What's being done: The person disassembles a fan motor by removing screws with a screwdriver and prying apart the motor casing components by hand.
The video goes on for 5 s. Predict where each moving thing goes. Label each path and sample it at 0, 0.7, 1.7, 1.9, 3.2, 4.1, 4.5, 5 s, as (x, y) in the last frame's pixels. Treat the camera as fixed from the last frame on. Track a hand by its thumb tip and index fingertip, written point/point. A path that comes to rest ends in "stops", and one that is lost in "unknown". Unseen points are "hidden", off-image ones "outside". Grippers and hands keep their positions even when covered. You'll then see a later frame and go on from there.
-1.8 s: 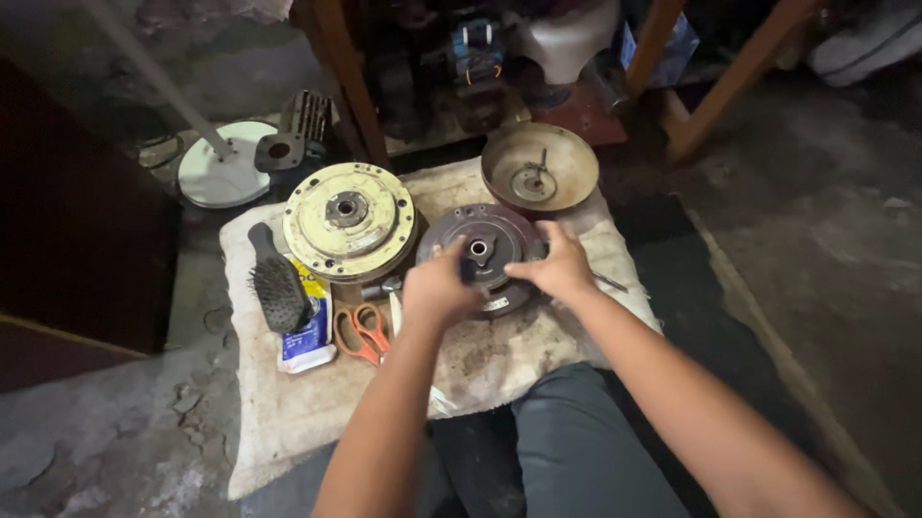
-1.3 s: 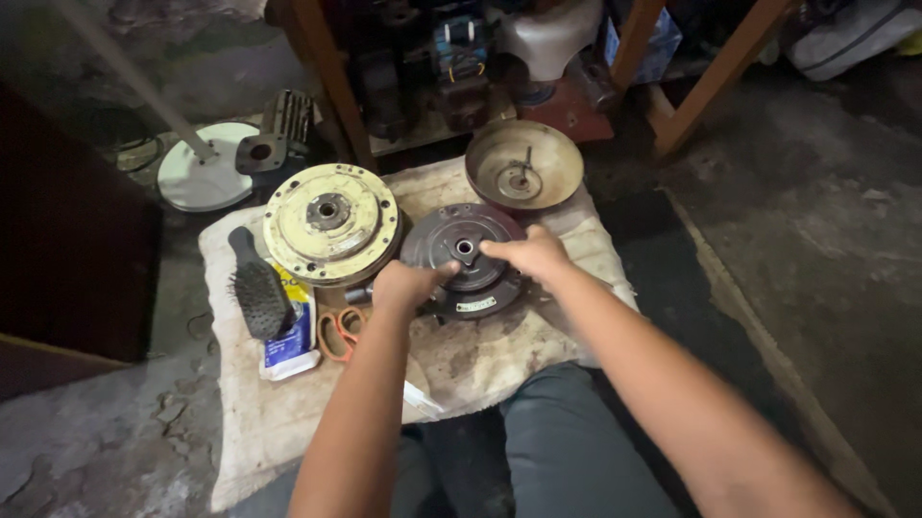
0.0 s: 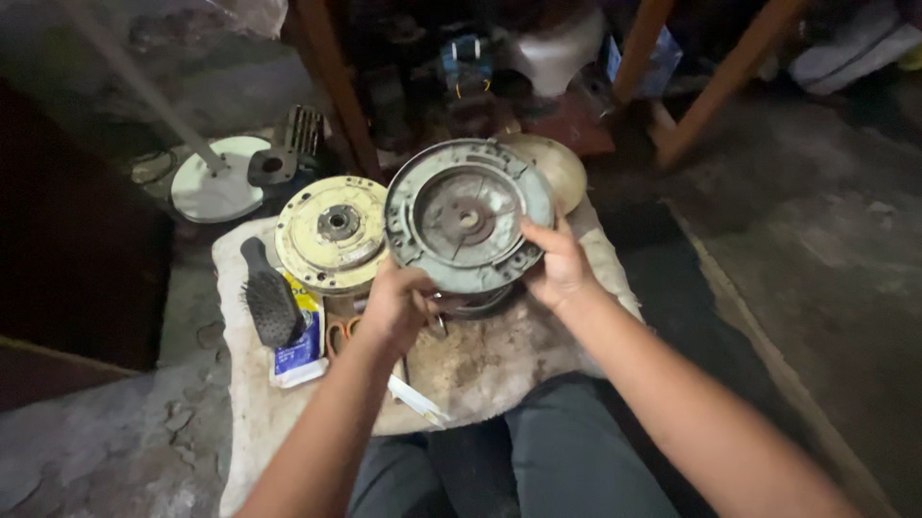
round motor cover, maroon outside and grey inside: (468, 217) (395, 239) (382, 274) (388, 284) (418, 272) (461, 229) (463, 225) (454, 217)
shiny metal ring: hidden (474, 277) (536, 204) (522, 181) (510, 188) stops
dark round inner motor casing: (475, 299) (475, 299) (475, 299) (475, 299) (475, 299) (475, 299) (475, 299) (479, 276)
left hand: (431, 277)/(421, 226) (361, 265)/(368, 257) (345, 296)/(356, 296) (357, 301)/(367, 305) (401, 280)/(367, 265) (462, 247)/(447, 220) (461, 247)/(449, 217) (451, 246)/(437, 216)
right hand: (523, 218)/(519, 184) (478, 324)/(478, 307) (534, 214)/(530, 201) (539, 209)/(537, 188) (510, 231)/(515, 222) (502, 285)/(509, 279) (525, 226)/(517, 230) (486, 325)/(487, 301)

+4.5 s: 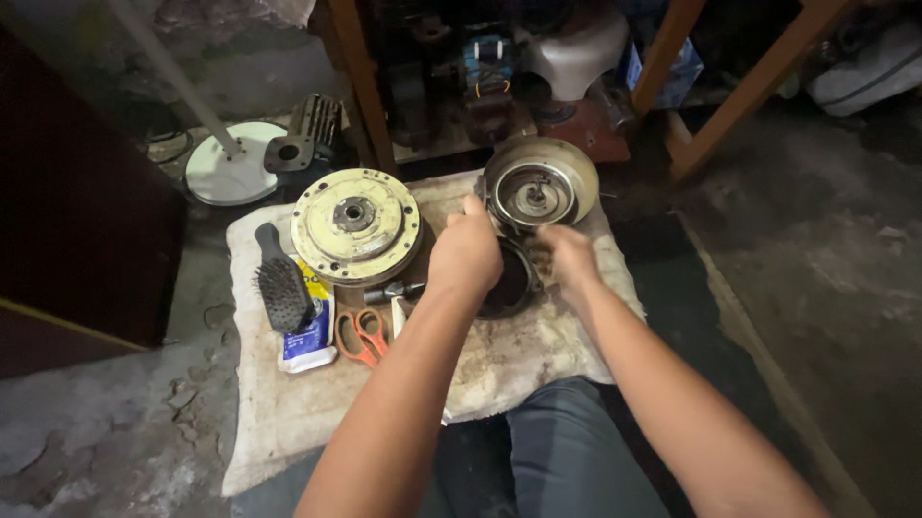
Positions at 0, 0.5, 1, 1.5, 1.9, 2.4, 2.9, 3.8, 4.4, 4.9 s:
round motor cover, maroon outside and grey inside: (483, 223) (475, 215) (452, 230) (417, 192) (463, 257) (479, 243) (501, 238) (481, 287) (482, 288) (494, 291)
dark round inner motor casing: (503, 278) (502, 272) (505, 267) (537, 225) (534, 153) (537, 180) stops
green-handled screwdriver: (574, 264) (574, 264) (574, 264) (574, 264) (574, 264) (574, 264) (574, 264) (548, 251) (524, 272) (536, 278)
left hand: (480, 244)/(470, 214) (470, 243)/(457, 212) (413, 193)/(412, 184) (377, 172)/(366, 151) (440, 238)/(428, 212) (453, 232)/(453, 201) (485, 255)/(479, 208) (454, 289)/(418, 279) (444, 332)/(412, 274) (456, 339)/(449, 243)
right hand: (542, 228)/(533, 232) (498, 324)/(500, 300) (500, 311)/(499, 299) (566, 213)/(567, 209) (547, 167)/(552, 156) (541, 219)/(541, 209) (539, 316)/(540, 291) (536, 275)/(539, 245) (532, 324)/(519, 245) (541, 338)/(512, 245)

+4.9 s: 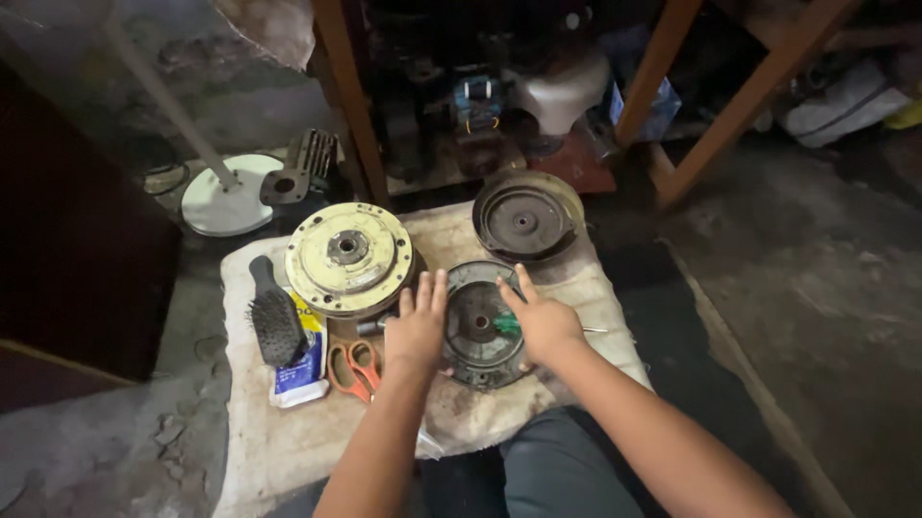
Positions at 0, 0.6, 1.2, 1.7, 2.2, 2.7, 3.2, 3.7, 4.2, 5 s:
green-handled screwdriver: (521, 327) (523, 337) (519, 335) (521, 332) (518, 332) (544, 249) (518, 287) (513, 290) (505, 295) (485, 291)
left hand: (444, 372)/(438, 276) (438, 378)/(461, 297) (439, 355)/(453, 276) (443, 369)/(443, 276) (448, 357)/(441, 278) (441, 347)/(439, 274) (464, 363)/(423, 286) (463, 361)/(422, 283) (459, 360)/(419, 282) (462, 363)/(412, 285)
right hand: (528, 371)/(499, 278) (523, 384)/(494, 294) (519, 369)/(494, 281) (523, 371)/(495, 281) (520, 372)/(496, 282) (519, 247)/(514, 247) (503, 287)/(513, 277) (497, 290)/(509, 283) (492, 294)/(508, 287) (472, 290)/(493, 285)

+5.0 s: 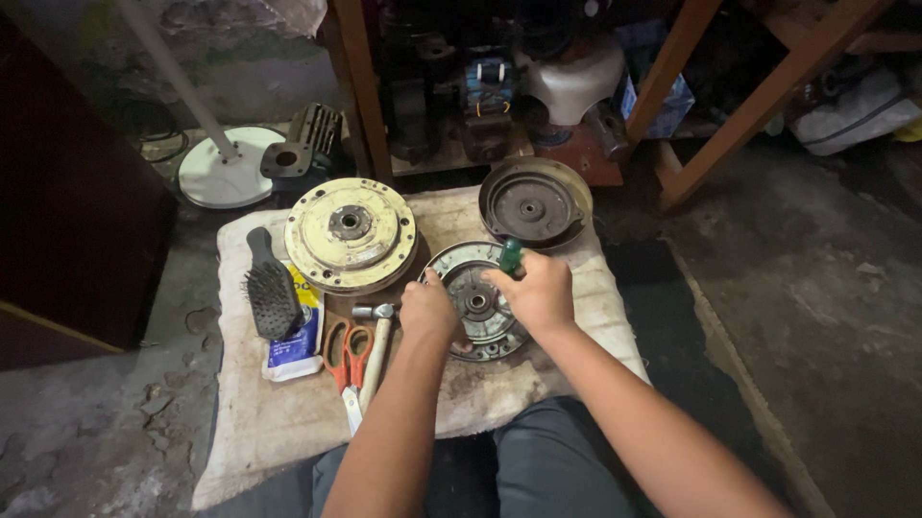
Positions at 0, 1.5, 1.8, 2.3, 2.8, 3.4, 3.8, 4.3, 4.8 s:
right hand: (484, 274)/(506, 271) (487, 279)/(511, 261) (480, 272)/(498, 213) (511, 275)/(519, 254) (495, 273)/(500, 253) (504, 273)/(505, 248) (506, 277)/(504, 253) stops

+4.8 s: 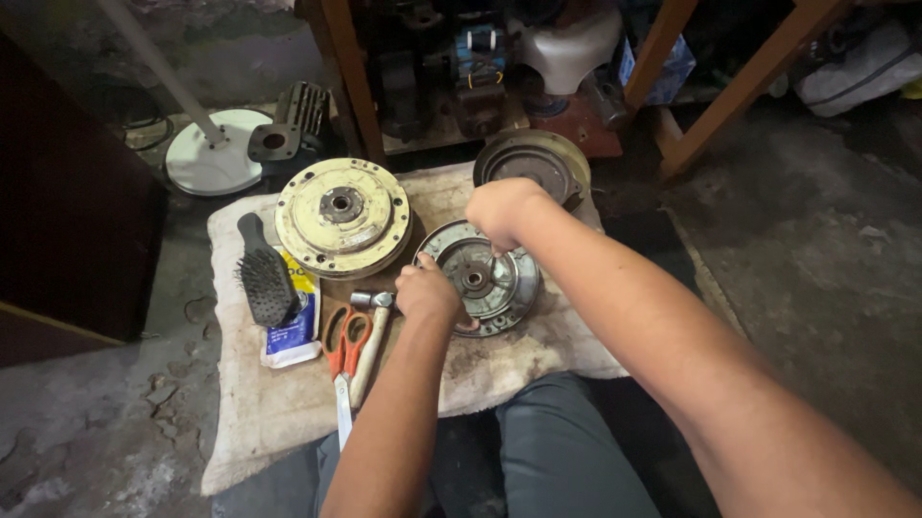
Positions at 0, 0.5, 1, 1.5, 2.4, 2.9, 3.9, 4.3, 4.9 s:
left hand: (475, 327)/(415, 252) (471, 327)/(415, 248) (470, 326)/(415, 249) (469, 325)/(414, 249) (467, 324)/(414, 249) (466, 327)/(421, 245) (465, 328)/(417, 243) (451, 324)/(435, 239) (444, 281)/(431, 247)
right hand: (504, 255)/(498, 235) (458, 191)/(477, 202) (522, 181)/(508, 213) (508, 186)/(498, 215) (500, 186)/(502, 215) (446, 215)/(457, 244) (463, 213)/(480, 236) (469, 214)/(481, 236) (497, 178)/(492, 173)

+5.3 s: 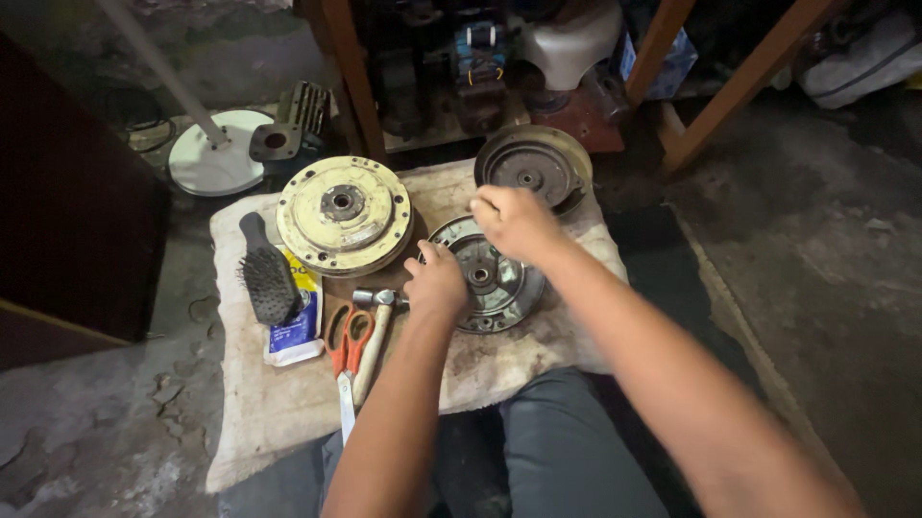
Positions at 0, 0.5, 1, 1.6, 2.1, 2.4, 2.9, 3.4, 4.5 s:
green-handled screwdriver: (500, 252) (504, 254) (503, 256) (502, 251) (493, 228) (502, 229) (504, 243) stops
left hand: (452, 293)/(436, 248) (461, 298)/(437, 249) (452, 267)/(438, 240) (504, 269)/(497, 240) (497, 258)/(493, 248) (502, 256)/(493, 236) (501, 268)/(501, 258) (499, 265)/(498, 248) (502, 335)/(478, 290)
right hand: (473, 205)/(470, 208) (486, 251)/(506, 229) (504, 241)/(497, 236) (499, 252)/(496, 240) (485, 225)/(485, 212) (484, 228)/(495, 205) (504, 233)/(495, 212) (498, 267)/(500, 251) (494, 267)/(495, 258)

